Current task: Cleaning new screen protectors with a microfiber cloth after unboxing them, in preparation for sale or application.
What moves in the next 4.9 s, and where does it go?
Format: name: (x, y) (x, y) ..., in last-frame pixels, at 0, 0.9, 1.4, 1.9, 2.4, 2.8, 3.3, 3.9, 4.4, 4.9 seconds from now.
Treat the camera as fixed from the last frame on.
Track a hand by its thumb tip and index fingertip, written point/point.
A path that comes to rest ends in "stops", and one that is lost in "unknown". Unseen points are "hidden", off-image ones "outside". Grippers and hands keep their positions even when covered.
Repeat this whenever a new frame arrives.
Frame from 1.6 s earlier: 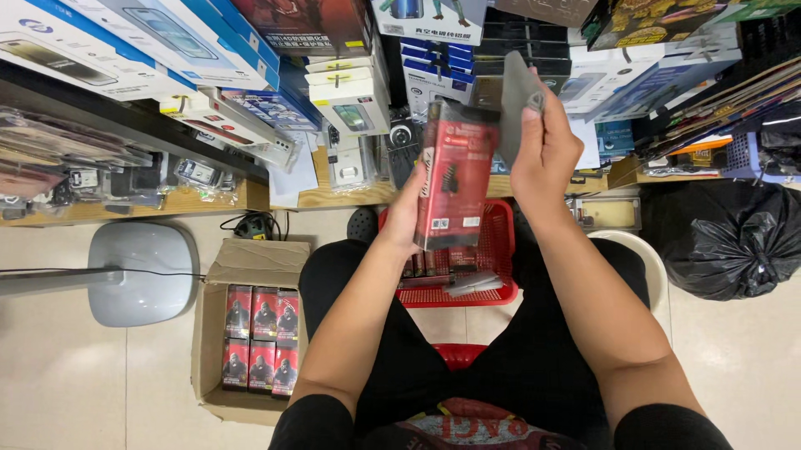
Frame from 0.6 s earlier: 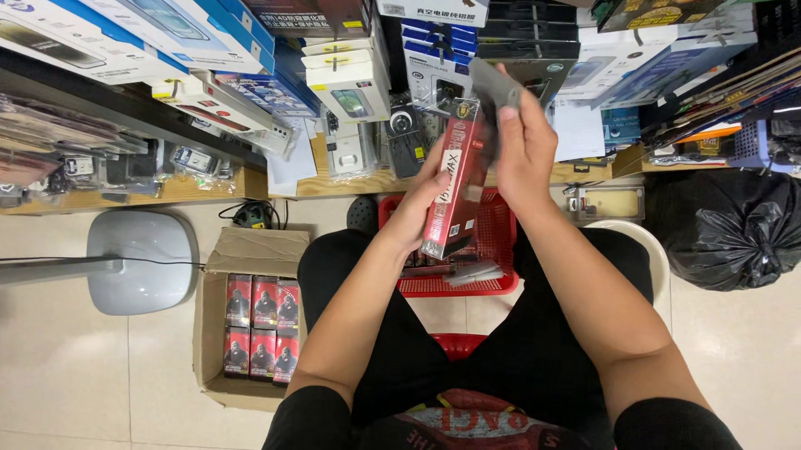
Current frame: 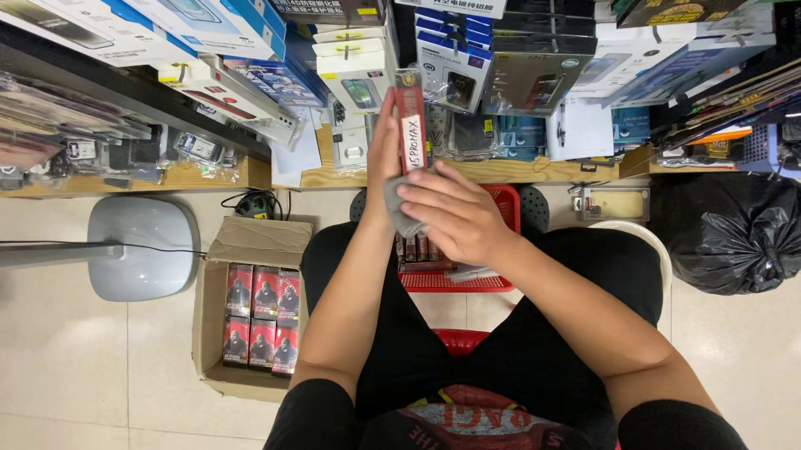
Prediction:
red and black screen protector box: (412, 148) (427, 144) (459, 187) (412, 136) (448, 176) (455, 173) (398, 132) (476, 191) (454, 177) (426, 147)
gray microfiber cloth: (405, 206) (421, 190) (463, 122) (423, 201) (443, 136) (522, 95) (428, 189) (527, 96) (506, 94) (421, 200)
left hand: (389, 122)/(391, 92) (407, 123)/(406, 96) (455, 156)/(448, 109) (377, 119)/(423, 102) (421, 147)/(451, 132) (417, 142)/(464, 149) (372, 118)/(379, 103) (462, 151)/(469, 130) (431, 139)/(469, 140) (378, 126)/(443, 117)
right hand: (420, 219)/(402, 209) (441, 196)/(428, 178) (481, 141)/(468, 118) (424, 214)/(406, 201) (448, 161)/(434, 138) (531, 105)/(527, 72) (444, 208)/(429, 187) (534, 123)/(534, 86) (509, 125)/(509, 92) (419, 205)/(396, 196)

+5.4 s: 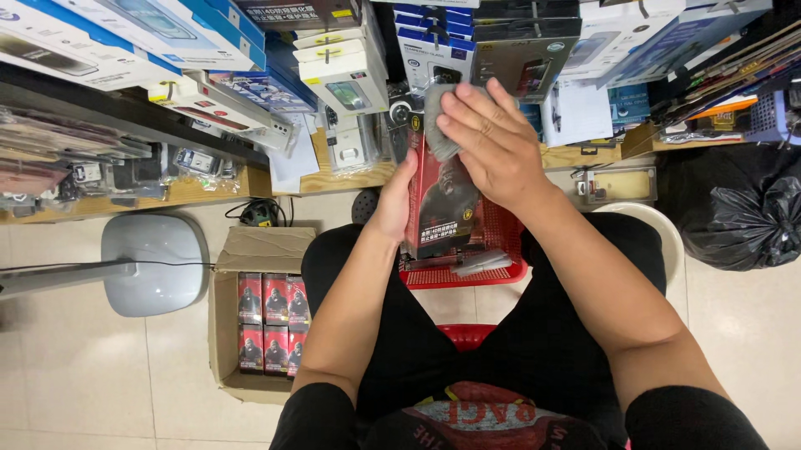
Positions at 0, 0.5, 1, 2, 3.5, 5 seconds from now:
red and black screen protector box: (443, 185) (433, 182) (452, 168) (446, 165) (398, 138) (357, 128)
gray microfiber cloth: (442, 121) (455, 125) (470, 114) (463, 119) (411, 167) (473, 126)
left hand: (416, 150)/(454, 142) (432, 181)/(436, 121) (445, 213)/(449, 130) (457, 206)/(447, 124) (344, 139)/(357, 121) (323, 124)/(344, 95)
right hand: (452, 137)/(438, 117) (476, 145)/(454, 122) (494, 133)/(471, 113) (488, 146)/(464, 123) (400, 189)/(382, 180) (476, 130)/(495, 136)

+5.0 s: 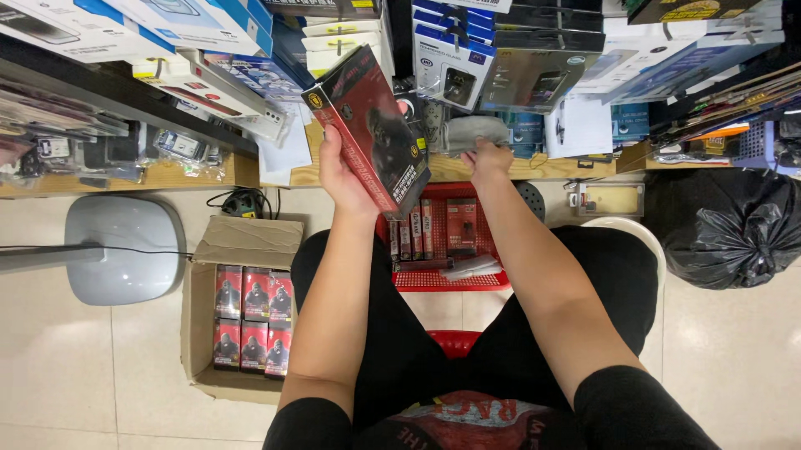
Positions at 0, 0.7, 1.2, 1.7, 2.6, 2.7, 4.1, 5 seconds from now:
red and black screen protector box: (370, 131) (407, 150) (452, 136) (440, 128) (473, 139) (477, 140) (451, 139) (426, 145)
gray microfiber cloth: (476, 132) (470, 136) (479, 140) (495, 147) hidden hidden hidden hidden
left hand: (336, 124)/(359, 95) (369, 147)/(390, 114) (411, 130)/(411, 87) (466, 158)/(413, 83) (475, 181)/(456, 98) (479, 182)/(455, 97) (481, 156)/(418, 115) (452, 171)/(471, 102)
right hand: (480, 137)/(496, 145) (473, 124)/(489, 128) (462, 155)/(471, 137) (485, 155)/(482, 115) (493, 130)/(504, 98) (515, 114)/(512, 97) (478, 173)/(470, 147) (473, 135)/(464, 128)

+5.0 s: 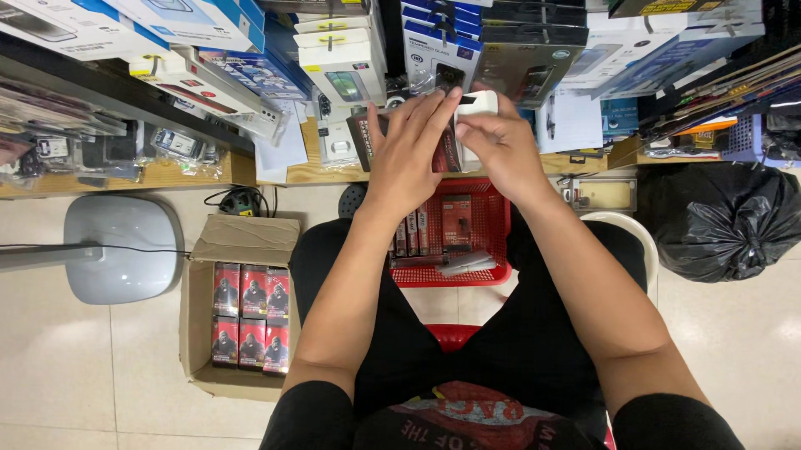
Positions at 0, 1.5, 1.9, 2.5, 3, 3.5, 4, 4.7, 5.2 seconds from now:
red and black screen protector box: (413, 138) (453, 137) (455, 133) (484, 135) (482, 139) (484, 143) (466, 141) (450, 125) (414, 160)
stack of white sleeves: hidden hidden hidden hidden hidden hidden (493, 134) (620, 92) (549, 110)
left hand: (440, 164)/(455, 95) (441, 175)/(457, 98) (450, 167)/(440, 98) (467, 158)/(461, 122) (461, 171)/(462, 144) (463, 173)/(475, 146) (455, 170)/(467, 128) (451, 152)/(425, 103) (433, 165)/(401, 137)
right hand: (458, 128)/(450, 121) (474, 129)/(471, 117) (467, 133)/(461, 120) (463, 154)/(462, 138) (466, 149)/(467, 141) (475, 152)/(475, 149) (505, 129)/(511, 128) (680, 77)/(677, 42) (587, 75)/(586, 58)

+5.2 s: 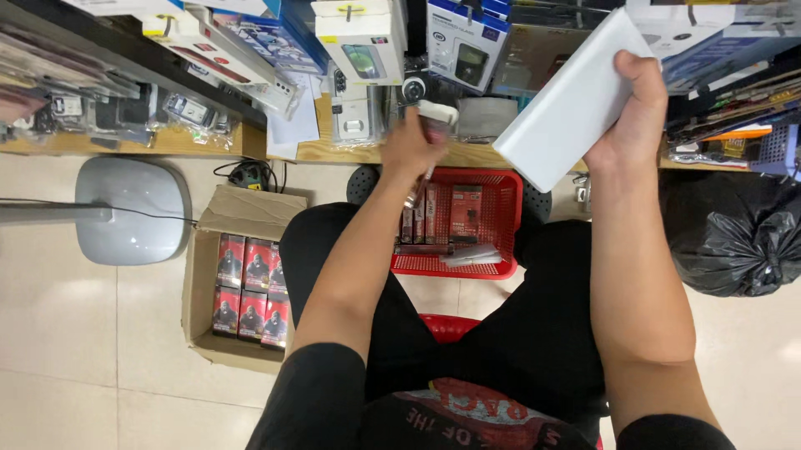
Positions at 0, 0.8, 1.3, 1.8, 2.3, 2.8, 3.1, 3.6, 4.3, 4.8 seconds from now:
red and black screen protector box: (428, 144) (344, 108) (346, 115) stops
stack of white sleeves: (576, 100) outside hidden (380, 51) (451, 144) (414, 116) (412, 108) (385, 109) stops
single white sleeve: hidden hidden hidden (461, 79) (528, 62) (515, 64) (502, 66) (496, 70) (431, 95) (451, 108)
left hand: (447, 150)/(417, 119) (386, 112)/(363, 102) (476, 133)/(507, 132) (464, 101)/(462, 86) (455, 135)/(456, 140) (417, 126)/(405, 129) (403, 127)/(390, 122) (440, 95)/(451, 98) (388, 49)/(452, 47) (415, 72)/(476, 71)
right hand: (622, 64)/(622, 46) (519, 68)/(529, 62) (495, 77)/(502, 72) (475, 81)/(478, 78) (546, 64)/(541, 68) (532, 66)/(529, 72) (520, 67)/(517, 75) (514, 69)/(511, 76) (446, 138)/(445, 160) (451, 155)/(447, 154)

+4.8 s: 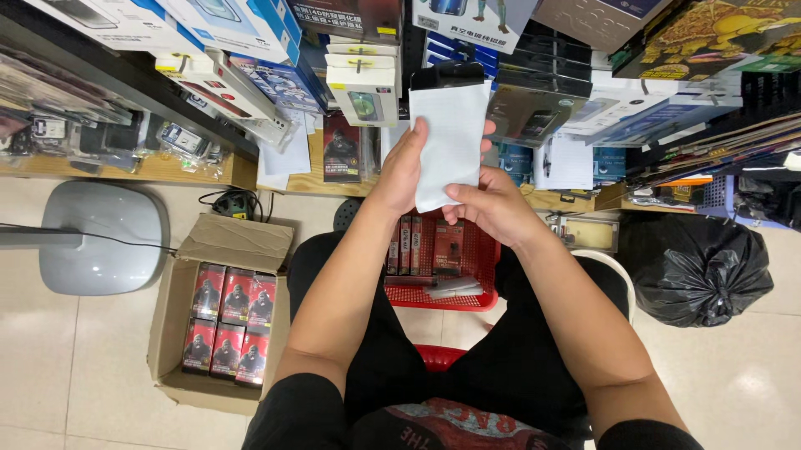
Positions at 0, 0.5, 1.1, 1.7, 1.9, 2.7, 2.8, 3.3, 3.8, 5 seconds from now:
gray microfiber cloth: hidden hidden (484, 154) (484, 154) (484, 154) (484, 154) (484, 154) (469, 157) (448, 152) (515, 159)
single white sleeve: (449, 145) (441, 151) (490, 217) (501, 234) (501, 231) (454, 186) (427, 168) (403, 151) (394, 149) (423, 169)
black glass screen protector with wing logo: (447, 77) (441, 75) (522, 155) (568, 140) (607, 122) (452, 163) (422, 146) (394, 130) (385, 128) (420, 152)
left hand: (423, 112)/(473, 114) (411, 110)/(471, 120) (465, 168)/(515, 188) (494, 192)/(542, 218) (500, 194)/(541, 212) (421, 134)/(477, 133) (389, 115)/(450, 108) (357, 106)/(411, 91) (348, 108)/(404, 87) (392, 118)/(436, 114)
right hand: (447, 186)/(443, 186) (454, 192)/(448, 189) (564, 184)/(510, 118) (639, 117)/(600, 73) (688, 94)/(657, 55) (526, 109)/(492, 102) (503, 118)/(494, 118) (460, 182)/(459, 157) (466, 162)/(463, 157) (493, 173)/(474, 176)

